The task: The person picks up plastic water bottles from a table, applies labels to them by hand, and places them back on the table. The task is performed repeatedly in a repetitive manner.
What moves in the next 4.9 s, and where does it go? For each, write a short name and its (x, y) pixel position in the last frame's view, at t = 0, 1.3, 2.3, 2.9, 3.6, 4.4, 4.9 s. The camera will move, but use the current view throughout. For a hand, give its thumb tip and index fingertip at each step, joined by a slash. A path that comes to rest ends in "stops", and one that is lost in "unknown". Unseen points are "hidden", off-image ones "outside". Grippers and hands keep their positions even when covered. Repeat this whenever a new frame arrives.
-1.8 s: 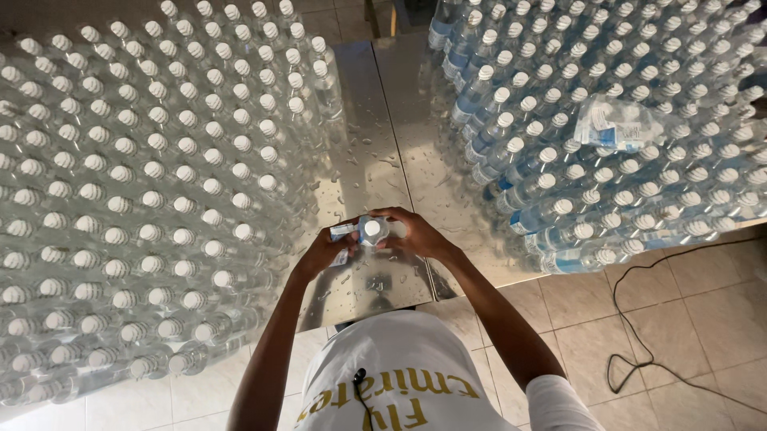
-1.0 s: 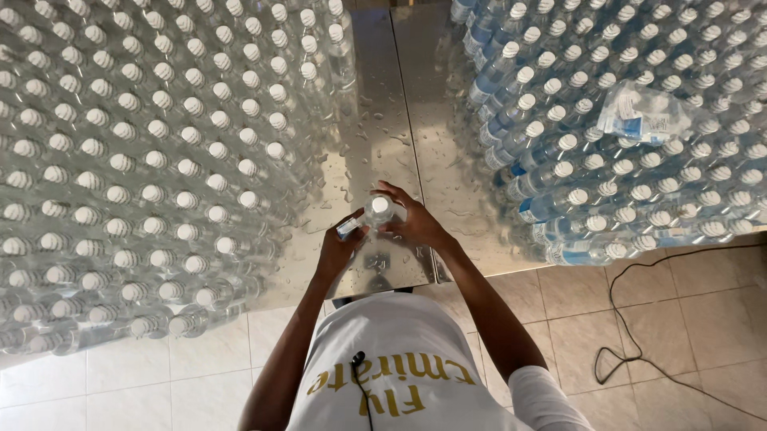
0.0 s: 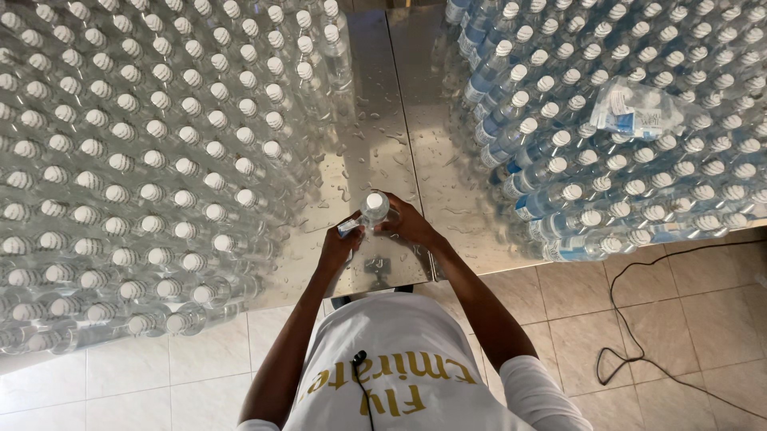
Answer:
clear water bottle with white cap: (375, 208) (512, 164) stops
clear water bottle with white cap: hidden hidden (363, 205) (389, 198) stops
stack of blue and white labels: (349, 225) (337, 264) (328, 254) (362, 254) (359, 253) (369, 275) (358, 199)
blue and white label sleeve: hidden hidden hidden hidden (370, 257) (390, 261) (391, 183)
left hand: (361, 229)/(360, 212) (340, 242)/(346, 231) (309, 231)/(326, 216) (352, 236)/(364, 223) (347, 232)/(363, 225) (387, 260)/(391, 256) (380, 180)/(380, 195)
right hand: (372, 231)/(373, 192) (489, 172)/(532, 168) (354, 213)/(369, 192) (370, 255)/(381, 238) (378, 249)/(381, 246) (396, 256)/(397, 255) (407, 191)/(412, 187)

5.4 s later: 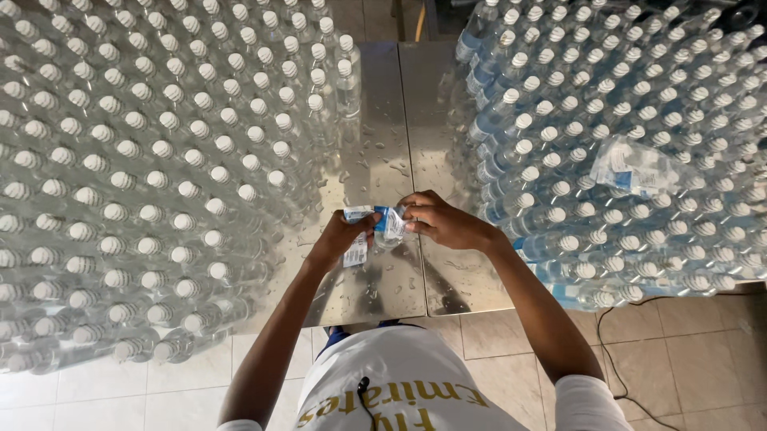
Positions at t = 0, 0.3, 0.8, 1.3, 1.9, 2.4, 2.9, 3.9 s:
clear water bottle with white cap: (391, 227) (391, 227) (390, 235) (388, 239) (391, 238) (389, 240) (389, 239) (466, 252)
stack of blue and white labels: (356, 235) (354, 235) (354, 234) (329, 270) (326, 296) (360, 253) (368, 249) (342, 277)
blue and white label sleeve: (389, 221) (386, 230) (384, 236) (379, 246) (382, 244) (382, 246) (384, 245) (457, 254)
left hand: (380, 219)/(373, 238) (378, 226)/(371, 238) (370, 230)/(377, 223) (341, 258)/(345, 248) (337, 280)/(341, 272) (369, 254)/(369, 246) (371, 255)/(368, 245) (347, 260)/(349, 255)
right hand: (408, 230)/(409, 229) (398, 248)/(404, 242) (393, 249)/(389, 205) (386, 257)/(389, 205) (384, 255)/(389, 222) (381, 259)/(385, 223) (385, 257)/(391, 239) (444, 256)/(479, 247)

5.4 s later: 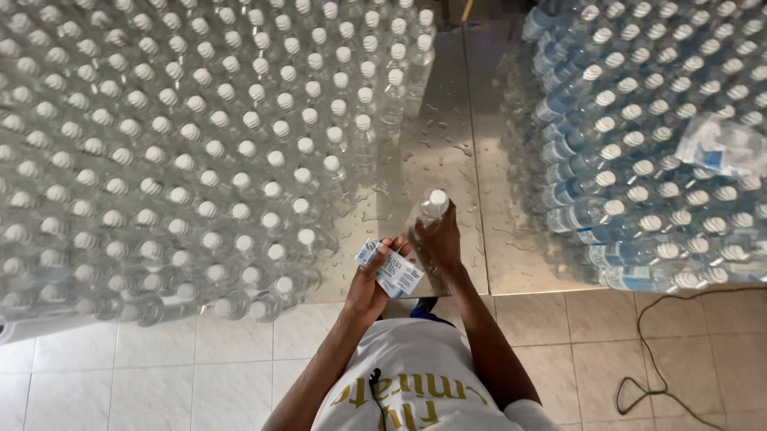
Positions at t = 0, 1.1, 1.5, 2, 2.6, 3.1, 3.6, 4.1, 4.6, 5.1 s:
clear water bottle with white cap: (431, 210) (454, 216) stops
stack of blue and white labels: (391, 267) (411, 265) (421, 259) (416, 258) (438, 267) (438, 271) (440, 264) (430, 224) (421, 212) (421, 219)
blue and white label sleeve: hidden (426, 264) (434, 260) (439, 256) (465, 252) (469, 257) (466, 247) (468, 215) (456, 201) (452, 212)
left hand: (385, 248)/(392, 243) (402, 248)/(413, 248) (384, 236)/(433, 237) (409, 232)/(422, 234) (469, 270)/(464, 263) (459, 253)/(456, 261) (456, 244)/(456, 252) (453, 213)/(454, 217) (442, 196)/(442, 204) (440, 213)/(442, 214)
right hand: (415, 221)/(441, 199) (453, 272)/(452, 263) (454, 268)/(454, 260) (463, 265)/(459, 259) (486, 247)/(471, 240) (490, 250)/(473, 243) (493, 246)/(482, 247) (485, 220)/(493, 220) (483, 197)/(475, 201) (465, 228)/(466, 214)

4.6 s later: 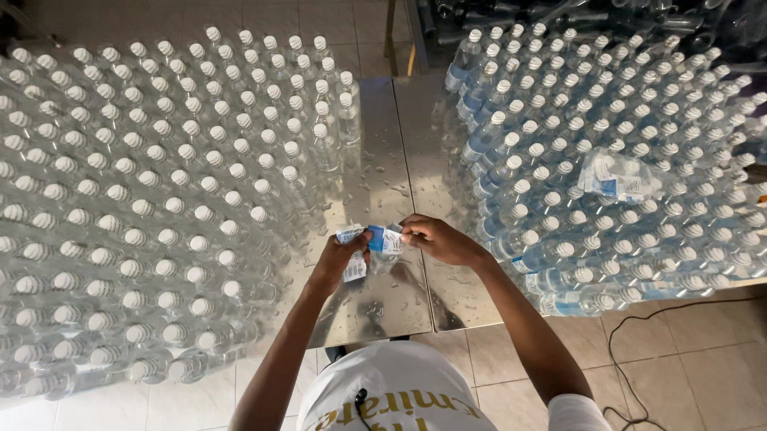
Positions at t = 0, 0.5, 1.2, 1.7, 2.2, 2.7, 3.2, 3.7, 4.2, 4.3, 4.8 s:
clear water bottle with white cap: (385, 254) (387, 254) (386, 254) (387, 257) (387, 256) (396, 257) (528, 279) (522, 264) stops
clear water bottle with white cap: hidden hidden hidden hidden hidden hidden hidden hidden (256, 293) (255, 298) (369, 275)
stack of blue and white labels: (352, 253) (354, 259) (337, 283) (340, 306) (344, 311) (359, 317) (395, 317) (384, 318) (302, 361) (291, 361) (311, 333)
blue and white label sleeve: (385, 239) (383, 251) (383, 259) (382, 263) (383, 261) (392, 261) (512, 278) (505, 267) stops
left hand: (371, 236)/(373, 243) (373, 252)/(376, 253) (351, 271)/(356, 261) (354, 294)/(359, 287) (358, 299)/(362, 288) (371, 303)/(377, 294) (412, 305)/(417, 297) (389, 302)/(396, 290) (300, 338)/(315, 319) (291, 336)/(307, 317) (318, 313)/(327, 311)
right hand: (405, 235)/(400, 238) (394, 266)/(394, 252) (383, 274)/(381, 235) (381, 276)/(388, 245) (375, 277)/(386, 242) (379, 271)/(400, 240) (500, 279)/(532, 282) (499, 278)/(543, 281) (269, 315)/(276, 275) (253, 313)/(265, 278) (358, 280)/(382, 262)

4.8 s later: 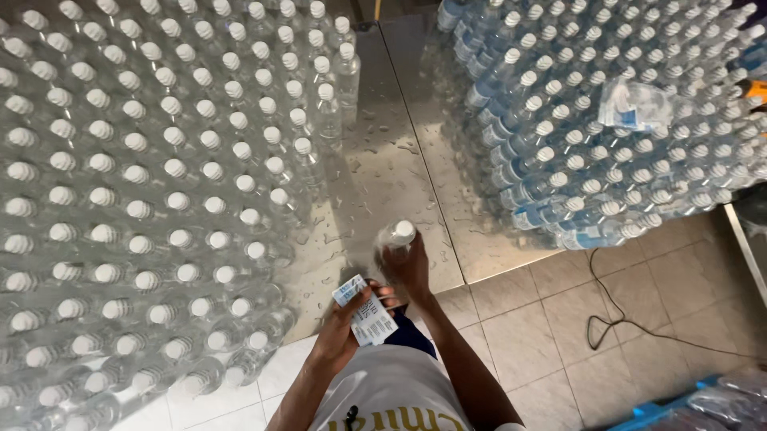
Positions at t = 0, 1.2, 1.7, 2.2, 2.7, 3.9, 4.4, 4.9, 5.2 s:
clear water bottle with white cap: (397, 241) (438, 225) (438, 225) (438, 225) (438, 225) (431, 221) (428, 227) stops
stack of blue and white labels: (366, 311) (402, 261) (417, 274) (404, 237) (397, 205) (389, 226) (356, 256) (349, 272) (351, 273)
blue and white label sleeve: hidden (438, 264) (461, 259) (461, 230) (454, 198) (434, 226) (426, 234) (417, 232) (418, 231)
left hand: (370, 290)/(375, 286) (392, 232)/(404, 232) (430, 255)/(431, 262) (423, 221)/(424, 232) (418, 195)/(410, 214) (406, 223)/(412, 218) (371, 240)/(372, 237) (363, 255)/(367, 252) (366, 255)/(369, 261)
right hand: (385, 247)/(405, 225) (438, 261)/(436, 249) (450, 248)/(449, 236) (461, 233)/(458, 228) (458, 200)/(455, 196) (426, 239)/(429, 188) (419, 246)/(425, 195) (410, 244)/(418, 199) (409, 244)/(416, 199)

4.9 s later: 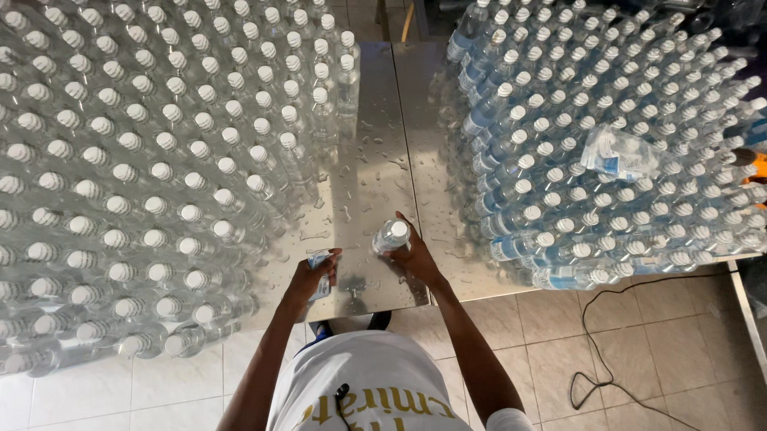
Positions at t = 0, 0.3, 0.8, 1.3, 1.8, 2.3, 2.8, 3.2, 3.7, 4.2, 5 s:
clear water bottle with white cap: (392, 237) (392, 237) (396, 235) (481, 273) (538, 264) stops
clear water bottle with white cap: hidden hidden hidden hidden hidden hidden (291, 245) (388, 249) (396, 244) stops
stack of blue and white labels: (319, 273) (320, 274) (324, 271) (357, 272) (381, 279) (308, 313) (292, 310) (342, 283) (365, 290) (358, 283) (361, 224)
blue and white label sleeve: (386, 242) (388, 242) (391, 241) (469, 272) (516, 266) stops
blue and white label sleeve: hidden hidden hidden hidden hidden hidden hidden hidden (382, 278) (386, 268) (399, 221)
left hand: (335, 259)/(341, 257) (338, 259)/(340, 266) (342, 257)/(343, 263) (365, 262)/(373, 251) (386, 266)/(394, 256) (304, 296)/(313, 283) (290, 288)/(304, 284) (345, 266)/(354, 265) (365, 264)/(377, 267) (376, 270)/(378, 273) (386, 217)/(383, 214)
right hand: (382, 255)/(398, 213) (382, 256)/(397, 214) (380, 256)/(401, 213) (454, 277)/(485, 268) (515, 274)/(557, 277) (302, 269)/(309, 247) (290, 257)/(308, 230) (384, 260)/(416, 237) (377, 279)/(392, 264) (396, 270)/(394, 259) (419, 221)/(420, 222)

